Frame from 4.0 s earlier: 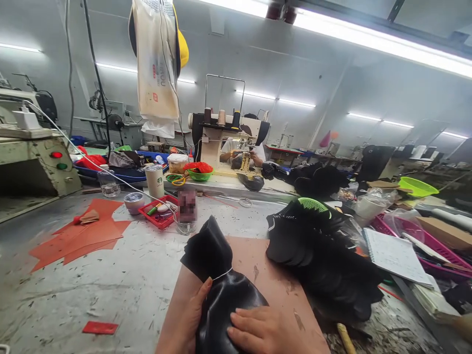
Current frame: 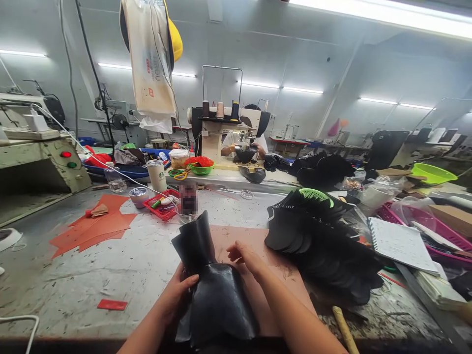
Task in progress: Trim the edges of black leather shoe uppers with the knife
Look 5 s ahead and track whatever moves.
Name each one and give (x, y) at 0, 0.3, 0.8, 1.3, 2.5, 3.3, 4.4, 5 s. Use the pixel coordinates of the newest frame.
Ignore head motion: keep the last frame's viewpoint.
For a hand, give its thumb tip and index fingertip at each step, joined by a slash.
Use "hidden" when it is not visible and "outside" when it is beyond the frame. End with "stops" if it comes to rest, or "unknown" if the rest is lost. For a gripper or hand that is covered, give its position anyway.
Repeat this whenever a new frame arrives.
small bundle of black leather uppers: (212, 283) (207, 285) (199, 282) (194, 281) (211, 296) (212, 293) (226, 266) (233, 188)
left hand: (201, 273)/(198, 253) (201, 266)/(195, 253) (197, 282)/(203, 273) (183, 276)/(193, 266) (182, 265)/(197, 255) (191, 268)/(195, 249) (238, 250)/(230, 241) (225, 203)/(235, 198)
right hand: (235, 239)/(227, 252) (215, 293)/(209, 264) (220, 296)/(213, 267) (237, 274)/(232, 272) (247, 270)/(239, 273) (246, 268)/(239, 272) (255, 328)/(244, 293) (301, 300)/(292, 281)

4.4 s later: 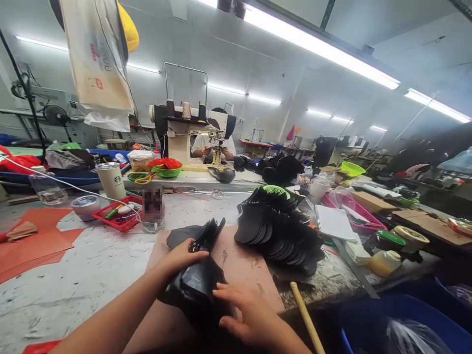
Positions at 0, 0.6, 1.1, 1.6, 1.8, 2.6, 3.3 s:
small bundle of black leather uppers: (195, 272) (202, 192) (189, 226) stops
single black leather upper: hidden hidden hidden (229, 299) (230, 315) (234, 331) (229, 331)
hammer with wooden handle: (306, 318) (306, 318) (304, 308) (302, 299) (303, 294) (273, 278) (280, 278)
left hand: (206, 253)/(199, 245) (193, 207)/(203, 201) (199, 235)/(204, 233) (216, 303)/(229, 307) (222, 318)/(231, 321) (242, 299)/(243, 299) (234, 304)/(231, 302)
right hand: (223, 327)/(212, 295) (265, 288)/(258, 274) (270, 286)/(265, 278) (301, 306)/(300, 292) (307, 302)/(301, 283) (276, 286)/(274, 284) (269, 280)/(266, 283)

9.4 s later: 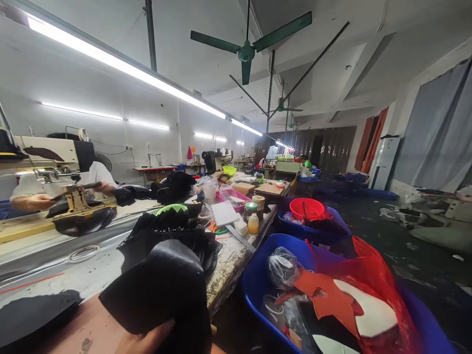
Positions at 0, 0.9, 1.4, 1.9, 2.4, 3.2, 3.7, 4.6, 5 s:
single black leather upper: (159, 293) outside outside outside outside outside outside outside outside
hammer with wooden handle: hidden (185, 313) (188, 321) (167, 330) (165, 333) (162, 329) (159, 335) outside (148, 343)
left hand: (160, 307)/(152, 289) outside outside outside outside outside outside outside outside

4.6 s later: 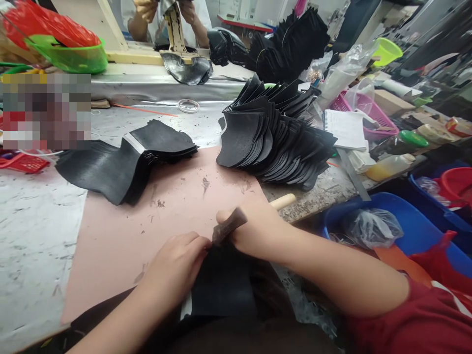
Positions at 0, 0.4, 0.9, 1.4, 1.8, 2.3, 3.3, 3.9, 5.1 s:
single black leather upper: (203, 290) (201, 275) (196, 265) (194, 266) (191, 268) (190, 270) (184, 276) (180, 281) (174, 301)
hammer with wooden handle: (245, 217) (248, 202) (238, 196) (234, 202) (232, 200) (228, 202) (223, 213) (216, 225) (201, 233)
left hand: (205, 250)/(211, 251) (201, 237)/(209, 238) (200, 228)/(206, 228) (195, 233)/(203, 232) (189, 238)/(199, 237) (187, 241)/(196, 241) (172, 255)/(185, 252) (166, 257)/(181, 255) (151, 269)/(166, 271)
right hand: (232, 224)/(231, 227) (232, 212)/(233, 213) (227, 202)/(228, 202) (223, 206)/(222, 207) (218, 211)/(216, 214) (214, 214)/(213, 216) (205, 224)/(204, 227) (203, 230)/(201, 235) (189, 241)/(188, 246)

